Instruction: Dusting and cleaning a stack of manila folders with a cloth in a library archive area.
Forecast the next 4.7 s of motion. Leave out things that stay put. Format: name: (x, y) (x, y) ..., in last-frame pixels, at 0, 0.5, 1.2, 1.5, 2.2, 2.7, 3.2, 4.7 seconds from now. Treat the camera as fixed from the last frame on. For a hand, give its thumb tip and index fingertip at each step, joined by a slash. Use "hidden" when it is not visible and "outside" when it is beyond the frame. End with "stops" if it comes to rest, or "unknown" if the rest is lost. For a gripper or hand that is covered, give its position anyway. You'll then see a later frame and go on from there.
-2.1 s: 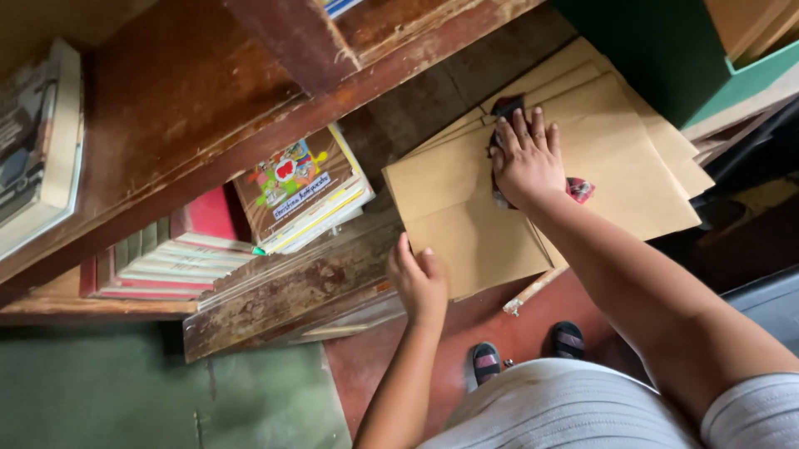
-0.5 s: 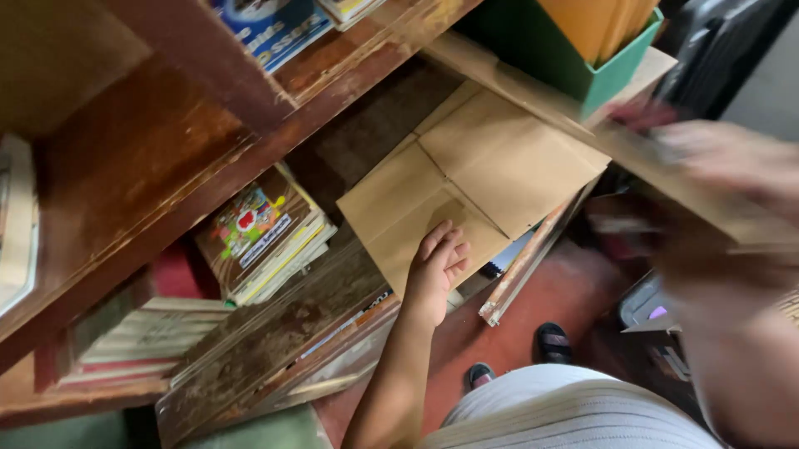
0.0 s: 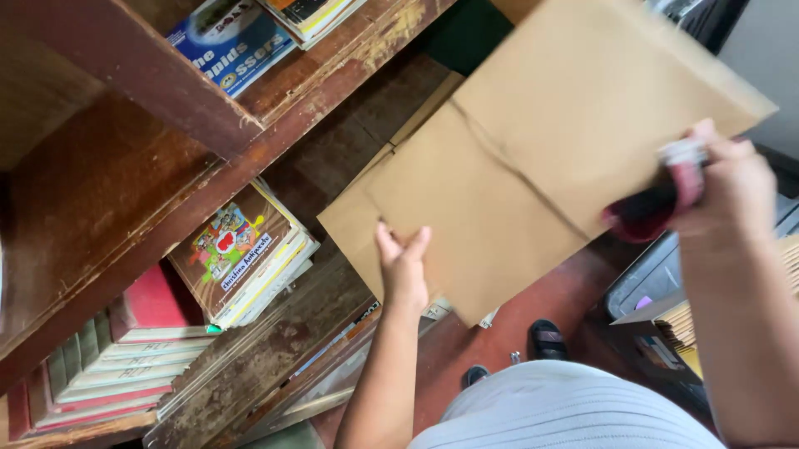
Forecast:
red and black plaid cloth: (659, 197) (550, 158) (476, 138) (441, 178) (436, 181) (459, 204) (582, 171) outside
manila folder with elastic cord: (537, 156) (445, 207) (449, 201) (449, 201) (442, 190) (440, 191) (445, 193) outside
left hand: (424, 233)/(388, 216) (414, 244)/(378, 225) (424, 249)/(392, 228) (423, 247)/(393, 227) (392, 249)/(348, 254) (388, 248)/(365, 266) (390, 244)/(366, 259) (720, 333)/(723, 340)
right hand: (715, 125)/(709, 135) (568, 123)/(551, 126) (446, 144)/(450, 110) (422, 203)/(404, 177) (404, 194)/(392, 168) (434, 226)/(428, 193) (590, 197)/(579, 168) outside

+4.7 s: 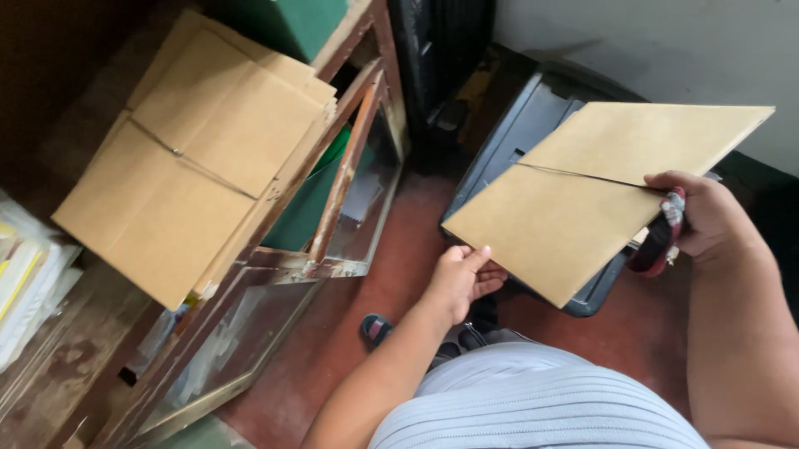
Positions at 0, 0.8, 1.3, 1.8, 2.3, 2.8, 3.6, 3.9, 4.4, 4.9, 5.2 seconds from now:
red and black plaid cloth: (662, 232) (577, 229) (542, 244) (447, 221) (377, 224) (323, 193) (187, 129) (197, 154) (207, 138) (250, 215) (237, 225)
manila folder with elastic cord: (593, 187) (549, 183) (561, 176) hidden hidden hidden hidden hidden hidden hidden hidden
left hand: (484, 249)/(492, 254) (493, 255)/(492, 257) (462, 246)/(461, 240) (281, 245)/(249, 224) (237, 225)/(194, 209) (239, 226)/(201, 212) (231, 234)/(193, 217) (232, 238)/(196, 222) (234, 236)/(196, 219) (239, 239)/(201, 220) (239, 248)/(206, 220)
right hand: (658, 179)/(651, 186) (555, 192)/(561, 192) (521, 215)/(521, 220) (445, 180)/(442, 197) (382, 181)/(365, 202) (324, 161)/(318, 171) (189, 123)/(161, 102) (208, 161)/(194, 131) (227, 143)/(211, 119) (270, 235)/(238, 204) (239, 244)/(225, 209)

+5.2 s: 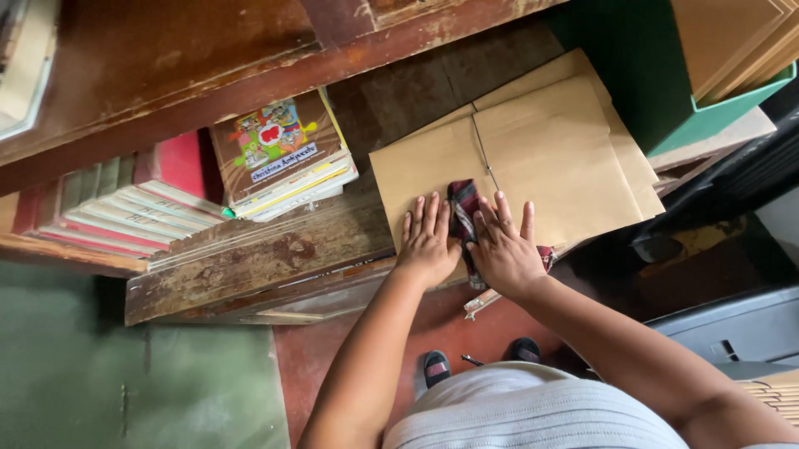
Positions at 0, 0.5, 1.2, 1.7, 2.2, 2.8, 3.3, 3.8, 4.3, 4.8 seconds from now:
red and black plaid cloth: (477, 231) (423, 238) (507, 179) (582, 135) (525, 135) (606, 198) (657, 233) (715, 268) outside (703, 195)
manila folder with elastic cord: (499, 177) (499, 177) (499, 177) (499, 177) (499, 177) (499, 177) (504, 206) (591, 230) (628, 247) (514, 174)
left hand: (458, 245)/(445, 204) (401, 250)/(383, 226) (456, 225)/(429, 187) (457, 228)/(436, 195) (455, 229)/(436, 196) (454, 227)/(436, 198) (461, 297)/(470, 253) (517, 372)/(547, 301) (469, 289)/(517, 262) (417, 215)/(414, 223)
right hand: (468, 246)/(477, 211) (415, 258)/(407, 232) (515, 204)/(508, 164) (557, 136)/(585, 114) (512, 161)/(524, 126) (597, 236)/(610, 197) (694, 233)/(678, 227) (750, 227)/(725, 226) outside/(784, 227) (760, 183)/(738, 174)

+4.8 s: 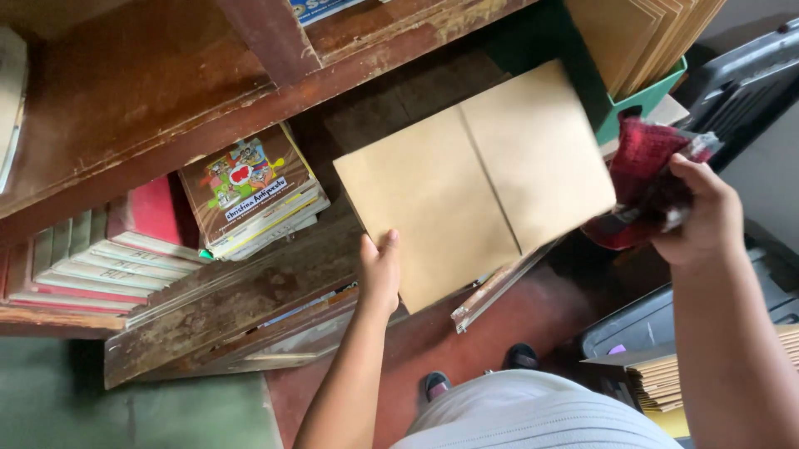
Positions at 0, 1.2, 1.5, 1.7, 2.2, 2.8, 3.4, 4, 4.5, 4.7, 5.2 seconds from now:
red and black plaid cloth: (643, 181) (434, 190) (461, 162) (495, 169) (512, 198) (569, 263) (597, 311) (771, 434) outside outside outside
manila folder with elastic cord: (477, 185) (480, 197) (480, 197) (480, 197) (480, 197) (470, 201) (503, 200) (718, 292) outside outside outside
left hand: (392, 234)/(391, 242) (431, 249)/(399, 223) (420, 250)/(396, 225) (422, 256)/(395, 223) (420, 259)/(393, 224) (390, 236)/(363, 227) (394, 233)/(388, 226) (565, 309)/(562, 299) (728, 441)/(713, 431) outside (703, 420)/(705, 418)
right hand: (686, 163)/(668, 158) (417, 225)/(399, 188) (439, 183)/(436, 159) (465, 185)/(474, 161) (496, 224)/(498, 194) (600, 236)/(601, 239) (608, 283)/(610, 267) outside outside outside outside

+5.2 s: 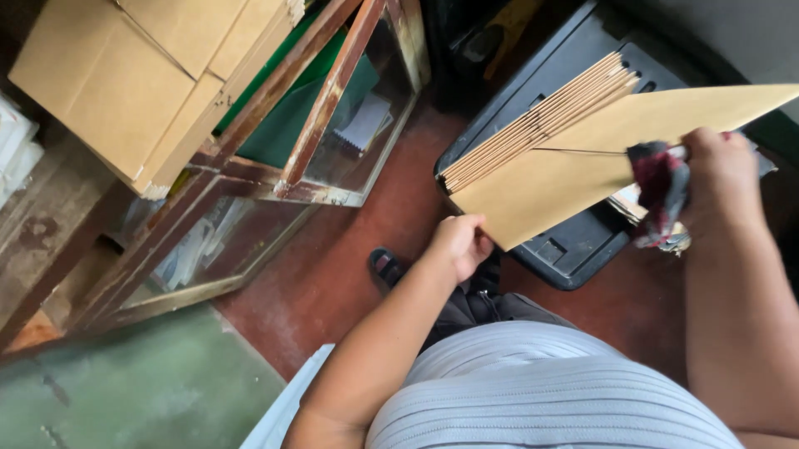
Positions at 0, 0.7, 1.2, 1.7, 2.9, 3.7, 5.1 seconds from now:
red and black plaid cloth: (659, 193) (633, 180) (560, 203) (494, 191) (213, 138) (146, 108) (119, 62)
manila folder with elastic cord: (593, 160) (583, 150) (544, 143) (523, 126) hidden hidden hidden
left hand: (479, 218)/(485, 215) (472, 201)/(477, 201) (458, 198)/(463, 203) (436, 192)/(447, 190) (74, 212)/(78, 194) (162, 153)/(135, 120) (196, 157)/(160, 125)
right hand: (698, 139)/(689, 133) (670, 120)/(673, 118) (557, 150)/(557, 136) (484, 138)/(483, 132) (194, 100)/(173, 64) (131, 109)/(108, 90) (113, 92)/(92, 55)

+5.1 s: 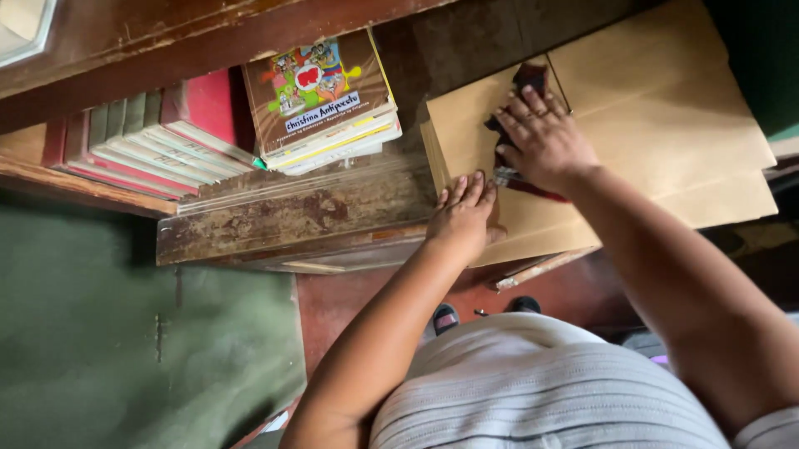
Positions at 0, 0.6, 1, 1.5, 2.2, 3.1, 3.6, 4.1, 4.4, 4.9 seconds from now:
red and black plaid cloth: (524, 131) (537, 196) (633, 139) (581, 98) (537, 198) (732, 159) outside (589, 131) (630, 121) (501, 134)
manila folder with elastic cord: (587, 125) (587, 125) (587, 125) (587, 125) (587, 125) (626, 143) (646, 186) (575, 173) stops
left hand: (504, 233)/(489, 183) (490, 241)/(489, 189) (485, 234)/(487, 188) (491, 235)/(491, 185) (507, 255)/(494, 180) (520, 291)/(534, 202) (470, 181)/(475, 174) (511, 215)/(477, 166) (501, 219)/(472, 171) (472, 187)/(465, 170)
right hand: (498, 149)/(500, 106) (515, 225)/(513, 182) (662, 98)/(679, 52) (575, 83)/(601, 100) (538, 224)/(528, 200) (691, 201)/(685, 198) outside/(785, 169) (551, 167)/(580, 119) (604, 136)/(639, 96) (484, 172)/(489, 121)

